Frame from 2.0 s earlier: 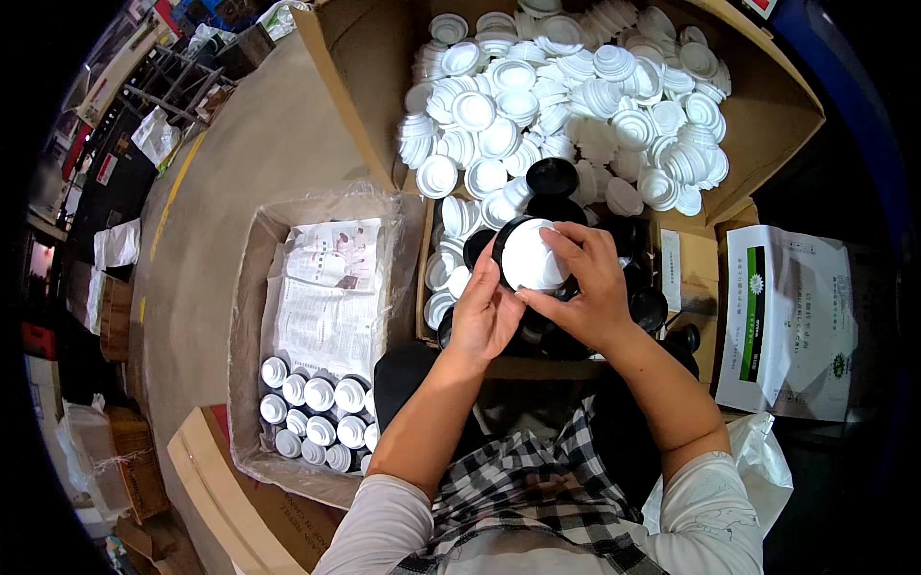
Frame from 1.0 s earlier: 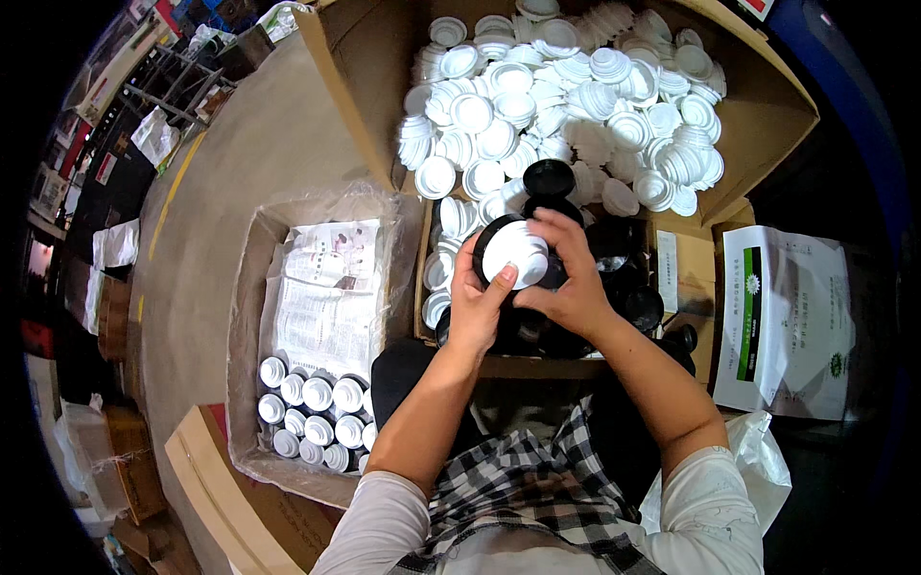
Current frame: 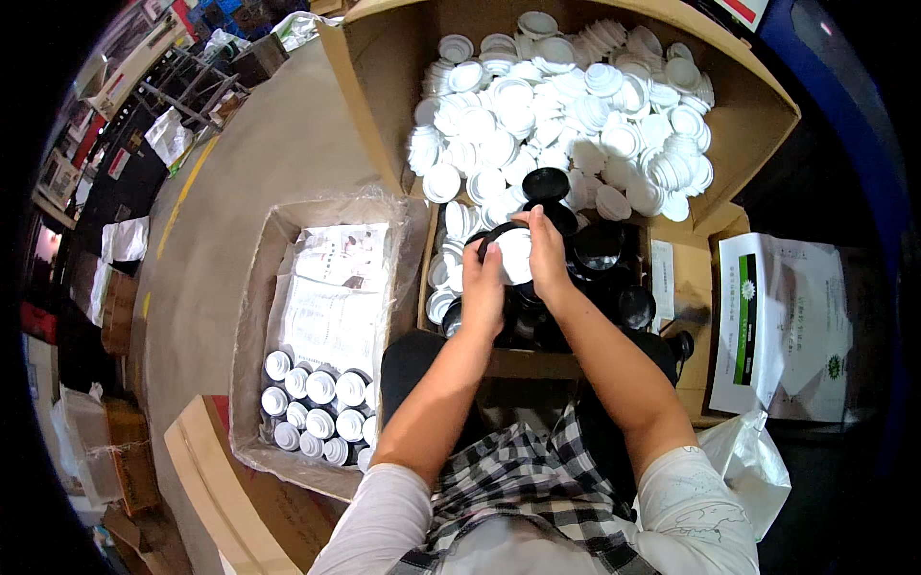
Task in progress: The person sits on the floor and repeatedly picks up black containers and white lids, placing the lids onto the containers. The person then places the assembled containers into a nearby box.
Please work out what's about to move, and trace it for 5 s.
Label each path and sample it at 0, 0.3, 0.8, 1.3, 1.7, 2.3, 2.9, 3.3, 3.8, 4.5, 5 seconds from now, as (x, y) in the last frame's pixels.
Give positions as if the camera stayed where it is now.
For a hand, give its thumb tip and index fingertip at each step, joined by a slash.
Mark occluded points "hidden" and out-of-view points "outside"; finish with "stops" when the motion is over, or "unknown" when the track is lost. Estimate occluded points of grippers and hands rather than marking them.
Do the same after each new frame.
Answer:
white stepped lid: (515, 256) (323, 295) (334, 348) (282, 341) stops
round black container: (497, 236) (326, 322) (344, 365) (295, 349) (293, 327) stops
white stepped lid: hidden hidden hidden hidden hidden (586, 197) (532, 184) (539, 187) (541, 204) (527, 214) (532, 213)
round black container: (545, 185) (545, 185) (545, 185) (545, 185) (545, 185) (539, 185) (490, 199) (493, 204) (497, 204) (493, 197) (496, 196)
left hand: (484, 245)/(493, 242) (302, 314)/(311, 310) (327, 359)/(330, 360) (281, 351)/(286, 352) (277, 339)/(278, 345) (533, 194)/(514, 194) (473, 200)/(490, 192) (456, 206)/(496, 191) (467, 209)/(504, 188) (480, 215)/(502, 188) (486, 216)/(507, 187)
right hand: (536, 210)/(516, 220) (549, 196)/(558, 191) (556, 201)/(559, 197) (555, 216)/(558, 207) (619, 188)/(620, 181) (577, 210)/(572, 202) (557, 210)/(552, 163) (542, 218)/(558, 171) (524, 238)/(569, 188) (508, 253)/(558, 202) (507, 254)/(560, 202)

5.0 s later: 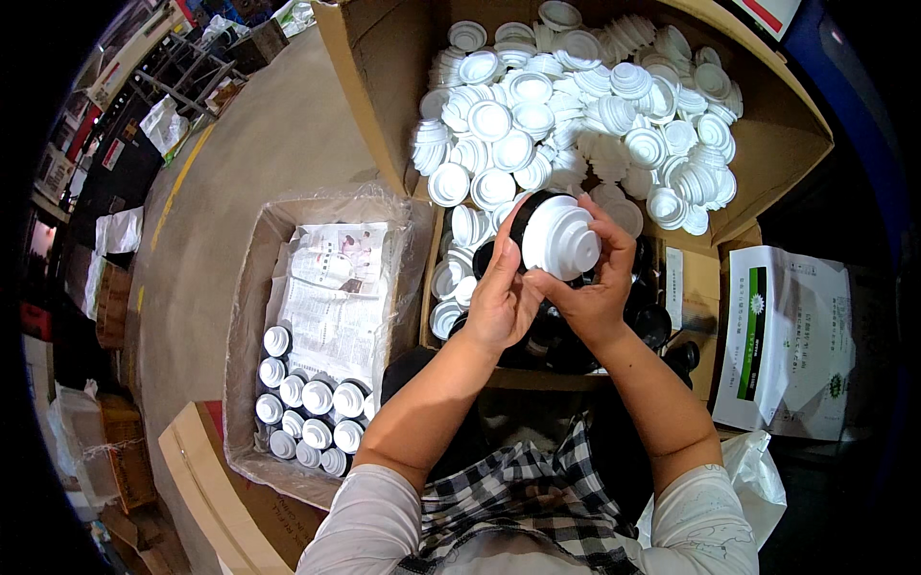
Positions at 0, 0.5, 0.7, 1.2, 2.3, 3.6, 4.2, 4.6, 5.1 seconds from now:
white stepped lid: (561, 239) (553, 240) (571, 254) (559, 260) (300, 354) (295, 360) stops
round black container: (525, 223) (526, 228) (555, 235) (541, 241) (308, 345) (306, 356) stops
white stepped lid: hidden hidden hidden hidden hidden (530, 209) (597, 215) (592, 229) (545, 261)
round black container: hidden hidden hidden hidden hidden (501, 259) (525, 243) (513, 251) (506, 258)
left hand: (508, 238)/(530, 201) (557, 253)/(538, 207) (577, 265)/(554, 225) (569, 261)/(547, 234) (278, 349)/(267, 352) (496, 239)/(497, 232) (458, 238)/(516, 226) (454, 239)/(514, 234) (480, 247)/(529, 237)
right hand: (529, 280)/(591, 224) (613, 216)/(591, 191) (617, 215)/(587, 212) (605, 215)/(574, 223) (631, 200)/(600, 202) (602, 198)/(578, 196) (637, 202)/(601, 181) (591, 246)/(607, 191) (547, 299)/(561, 241)

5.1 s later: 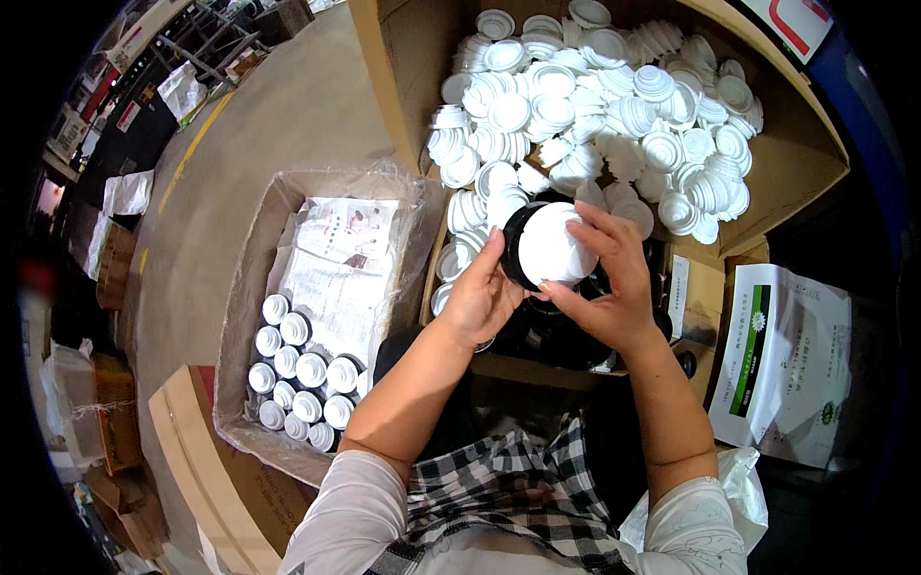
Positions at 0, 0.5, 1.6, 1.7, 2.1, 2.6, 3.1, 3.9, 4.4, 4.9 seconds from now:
white stepped lid: (557, 246) (548, 248) (546, 268) (538, 259) (534, 249) (330, 290) (325, 334) stops
round black container: (517, 241) (513, 243) (544, 244) (536, 238) (531, 231) (335, 313) (337, 345) stops
round black container: hidden hidden (473, 322) (473, 322) (473, 322) (473, 322) (473, 322) (466, 312) (462, 284) (517, 239)
left hand: (493, 228)/(542, 223) (497, 228)/(541, 224) (509, 244)/(531, 241) (501, 235)/(524, 242) (506, 228)/(519, 240) (317, 300)/(324, 299) (305, 339)/(298, 335) (468, 297)/(480, 254) (450, 269)/(456, 255) (484, 247)/(471, 202)
right hand: (555, 285)/(575, 227) (556, 286)/(562, 232) (584, 231)/(561, 234) (574, 229)/(554, 233) (565, 219)/(550, 230) (582, 214)/(549, 222) (612, 205)/(574, 213) (605, 202)/(577, 211) (580, 205)/(564, 214) (699, 197)/(727, 205)

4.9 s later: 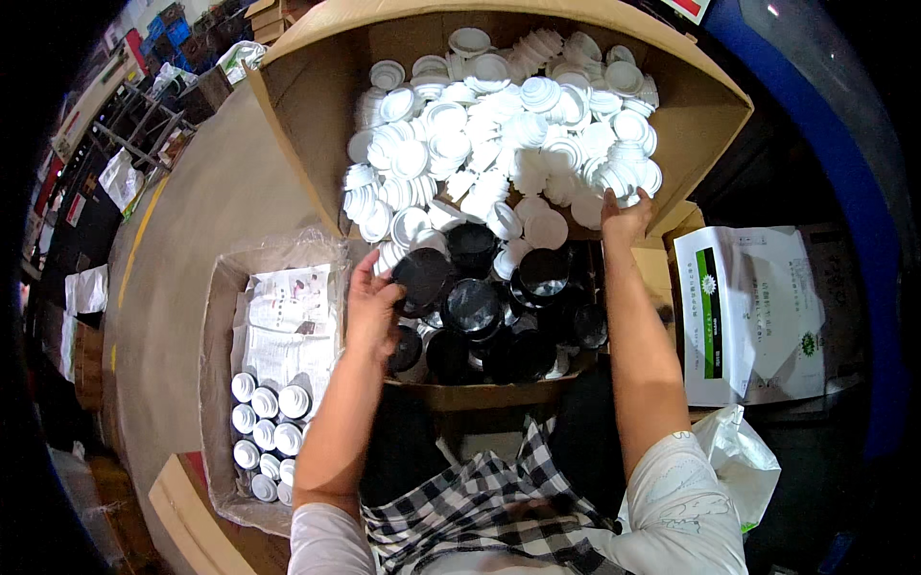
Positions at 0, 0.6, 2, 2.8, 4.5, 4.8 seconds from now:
white stepped lid: (620, 187) (611, 150) (453, 253) (460, 285) (461, 295) (478, 294)
round black container: (422, 280) (453, 292) (414, 292) (409, 283) (432, 287) (457, 281)
left hand: (403, 292)/(385, 254) (443, 296)/(428, 273) (399, 286)/(435, 252) (394, 280)/(433, 251) (484, 303)/(453, 252) (504, 304)/(469, 259)
right hand: (605, 188)/(635, 187) (593, 159)/(640, 155) (501, 258)/(462, 244) (469, 318)/(499, 243) (508, 263)/(481, 235) (518, 234)/(489, 247)

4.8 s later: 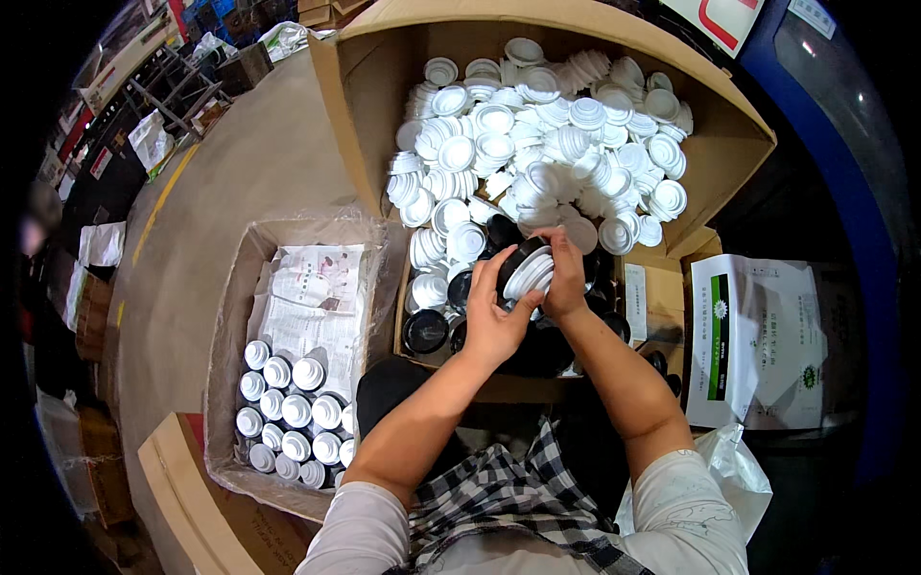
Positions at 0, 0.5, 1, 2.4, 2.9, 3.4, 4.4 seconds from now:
white stepped lid: (531, 275) (504, 261) (423, 274) hidden (335, 380) stops
round black container: (515, 259) (500, 243) (435, 300) hidden hidden (341, 400) (341, 400)
white stepped lid: hidden hidden hidden (644, 231) (603, 221) (533, 285) (504, 283)
round black container: hidden hidden hidden (440, 285) (484, 249) (475, 268) (474, 282)
left hand: (544, 293)/(516, 248) (473, 239)/(491, 258) (395, 279)/(393, 262) (427, 272)/(424, 263) (430, 243)/(474, 232) (419, 258)/(478, 243) (459, 273)/(488, 260)
right hand: (563, 231)/(533, 240) (527, 234)/(518, 249) (532, 236)/(500, 238) (631, 237)/(638, 239) (616, 210)/(622, 202) (538, 297)/(525, 233) (518, 316)/(515, 255)

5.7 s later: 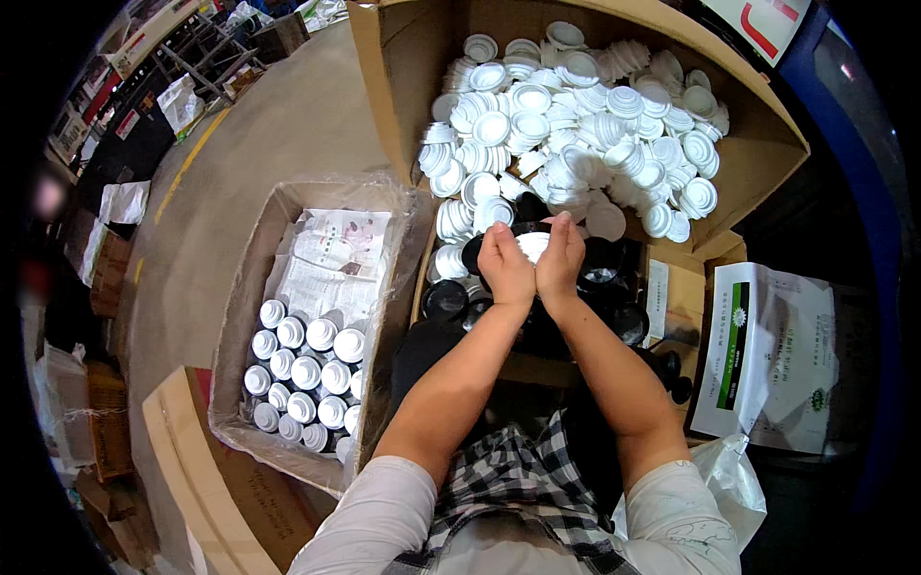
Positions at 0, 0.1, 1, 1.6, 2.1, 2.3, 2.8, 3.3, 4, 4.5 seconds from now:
white stepped lid: (534, 247) (537, 248) (357, 354) stops
round black container: (530, 229) (533, 229) (363, 369) (362, 366) (362, 362) (362, 362) hidden hidden hidden hidden
white stepped lid: hidden hidden hidden hidden hidden hidden hidden (601, 223) (617, 210) (588, 205)
round black container: hidden hidden (481, 255) (481, 255) (481, 255) (481, 255) (481, 255) (481, 255) (484, 255) (528, 228)
left hand: (498, 226)/(514, 240) (506, 227)/(520, 240) (352, 342)/(357, 344) (365, 349)/(358, 354) (352, 352)/(360, 328) (348, 357)/(350, 330) (343, 326)/(333, 316) (401, 259)/(395, 244) (531, 225)/(522, 226) (482, 219)/(529, 206)
right hand: (564, 216)/(543, 227) (569, 215)/(550, 227) (587, 215)/(557, 228) (573, 221)/(548, 237) (583, 220)/(558, 237) (583, 223)/(556, 239) (636, 199)/(612, 205) (623, 224)/(633, 228) (622, 202)/(631, 203) (620, 201)/(595, 180)

